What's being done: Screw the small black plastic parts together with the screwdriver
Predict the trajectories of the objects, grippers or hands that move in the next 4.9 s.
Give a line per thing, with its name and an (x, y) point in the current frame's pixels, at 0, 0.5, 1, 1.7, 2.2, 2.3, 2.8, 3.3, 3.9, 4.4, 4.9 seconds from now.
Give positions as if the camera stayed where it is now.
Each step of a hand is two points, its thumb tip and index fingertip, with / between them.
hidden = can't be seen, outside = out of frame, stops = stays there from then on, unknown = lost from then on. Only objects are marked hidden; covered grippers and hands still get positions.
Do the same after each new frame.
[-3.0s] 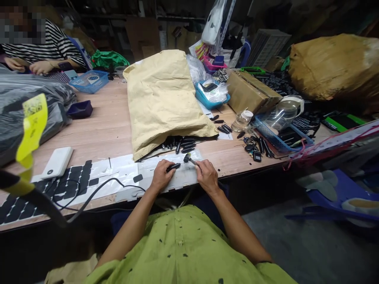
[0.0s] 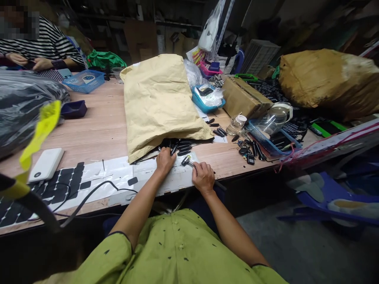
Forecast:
small metal hammer: (192, 165) (193, 164) (187, 172) (183, 174) (203, 163) (202, 162) (202, 163) (201, 164) (200, 163) (200, 163) (191, 173)
black plastic clip: hidden (173, 168) (175, 170) (174, 170) (177, 166) (176, 167) (184, 197) hidden hidden hidden hidden
left hand: (173, 154)/(172, 154) (170, 171)/(171, 168) (173, 172)/(174, 169) (173, 173)/(175, 170) (171, 167)/(172, 172) (172, 170)/(173, 173) (178, 205)/(181, 203) (170, 208)/(173, 204) (179, 156)/(179, 155) (175, 172)/(174, 171) (177, 173)/(176, 172)
right hand: (195, 168)/(192, 163) (196, 167)/(194, 163) (190, 175)/(184, 171) (187, 176)/(181, 172) (205, 166)/(203, 162) (204, 166)/(202, 162) (204, 166)/(202, 162) (203, 166)/(201, 162) (202, 165)/(200, 162) (203, 166)/(200, 162) (193, 177)/(188, 172)

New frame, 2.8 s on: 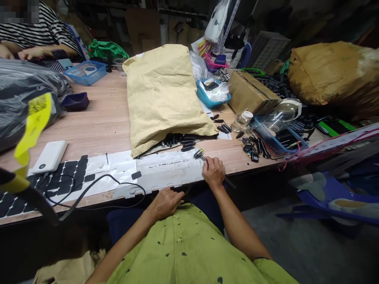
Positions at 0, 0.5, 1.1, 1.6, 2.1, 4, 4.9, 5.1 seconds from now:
small metal hammer: (204, 159) (203, 159) (202, 159) (202, 159) (194, 169) (207, 157) stops
black plastic clip: hidden hidden hidden hidden hidden hidden (187, 146) (183, 153)
left hand: (180, 200)/(183, 197) (171, 203)/(175, 198) (181, 152)/(181, 150) (177, 167)/(176, 167) (179, 168)/(178, 168) (165, 201)/(169, 199) (184, 149)/(184, 148) (181, 156)/(180, 154)
right hand: (206, 162)/(204, 158) (205, 162)/(203, 158) (204, 161)/(202, 158) (205, 162)/(202, 158) (196, 173)/(190, 168) (208, 160)/(207, 156) stops

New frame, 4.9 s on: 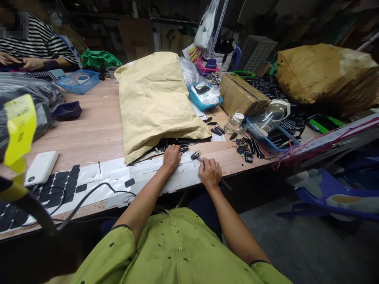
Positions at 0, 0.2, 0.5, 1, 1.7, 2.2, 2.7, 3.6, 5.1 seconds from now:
small metal hammer: (201, 161) (201, 160) (202, 160) (187, 171) (182, 173) (201, 160) (199, 161) (198, 160) (186, 171)
black plastic clip: (182, 150) (179, 157) (173, 168) (174, 169) (174, 169) (176, 166) (182, 193) hidden hidden
left hand: (180, 153)/(180, 152) (176, 161)/(176, 158) (170, 172)/(172, 169) (172, 172)/(174, 169) (174, 172)/(176, 170) (170, 166)/(172, 173) (176, 191)/(177, 190) (159, 146)/(155, 149) (174, 171)/(174, 169)
right hand: (203, 164)/(201, 160) (203, 164)/(201, 160) (204, 163)/(202, 159) (190, 174)/(185, 169) (186, 175)/(180, 169) (203, 163)/(199, 158) (201, 163)/(198, 158) (200, 163)/(197, 159) (189, 173)/(184, 168)

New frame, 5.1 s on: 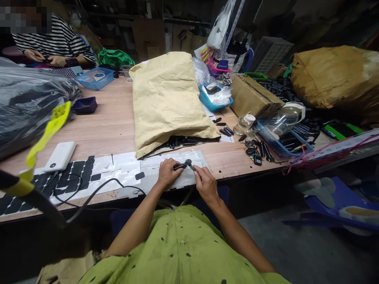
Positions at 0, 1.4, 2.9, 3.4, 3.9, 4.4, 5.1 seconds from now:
small metal hammer: (193, 169) (205, 159) (203, 160) (204, 160) (194, 167) (189, 171) (203, 159)
black plastic clip: (180, 166) (187, 196) hidden hidden hidden hidden hidden
left hand: (180, 168)/(181, 166) (185, 194)/(184, 194) (174, 169)/(174, 168) (178, 168)/(179, 165) (178, 168)/(180, 166) (180, 168)/(181, 166) (178, 167)/(180, 170)
right hand: (196, 172)/(190, 166) (206, 162)/(204, 157) (205, 162)/(202, 158) (205, 162)/(202, 158) (197, 170)/(191, 166) (192, 171)/(186, 167) (205, 162)/(202, 158)

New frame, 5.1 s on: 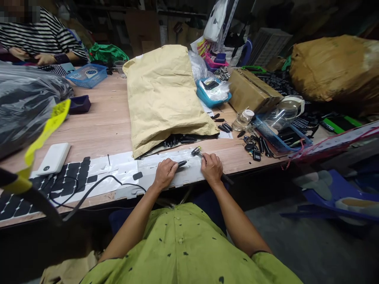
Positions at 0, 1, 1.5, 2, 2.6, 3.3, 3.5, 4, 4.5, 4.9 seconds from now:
small metal hammer: (202, 156) (201, 157) (201, 157) (201, 157) (193, 165) (195, 160) (205, 156) stops
black plastic clip: hidden hidden (170, 148) (178, 166) (178, 166) (179, 166) (179, 166) (189, 202) hidden hidden
left hand: (177, 165)/(179, 168) (171, 148)/(169, 148) (170, 152)/(169, 151) (178, 168)/(178, 165) (177, 168)/(178, 165) (178, 169)/(179, 165) (178, 168)/(179, 165) (187, 203)/(190, 201) (171, 202)/(174, 198) (183, 161)/(183, 161)
right hand: (204, 159)/(201, 155) (203, 159)/(201, 155) (203, 159)/(201, 155) (203, 159)/(200, 155) (195, 168)/(189, 164) (198, 163)/(193, 159) (207, 157)/(204, 154) stops

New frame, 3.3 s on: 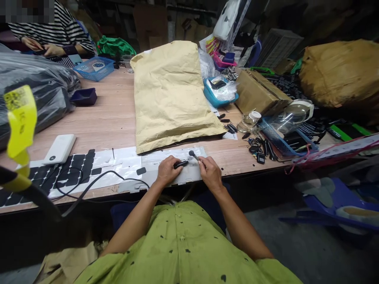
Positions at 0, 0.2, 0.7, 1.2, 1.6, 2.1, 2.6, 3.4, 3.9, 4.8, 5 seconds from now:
small metal hammer: (198, 159) (208, 156) (207, 155) (206, 155) (206, 155) (207, 156) (207, 156) (207, 158) (192, 166) (210, 156) (209, 156)
black plastic clip: (181, 164) (181, 164) (190, 201) hidden hidden hidden hidden hidden hidden hidden hidden
left hand: (180, 167)/(182, 164) (180, 167)/(181, 164) (188, 201)/(191, 200) (171, 200)/(174, 195) (186, 160)/(185, 160) (163, 132)/(163, 135) (180, 143)/(178, 142) (178, 168)/(179, 165) (179, 168)/(179, 165) (180, 168)/(180, 166) (183, 172)/(182, 170)
right hand: (200, 162)/(196, 158) (209, 157)/(206, 154) (208, 158)/(206, 154) (208, 158)/(205, 154) (208, 158)/(205, 154) (208, 158)/(205, 155) (208, 158)/(206, 155) (209, 160)/(205, 156) (195, 168)/(189, 165) (212, 158)/(209, 155) (211, 159)/(208, 155)

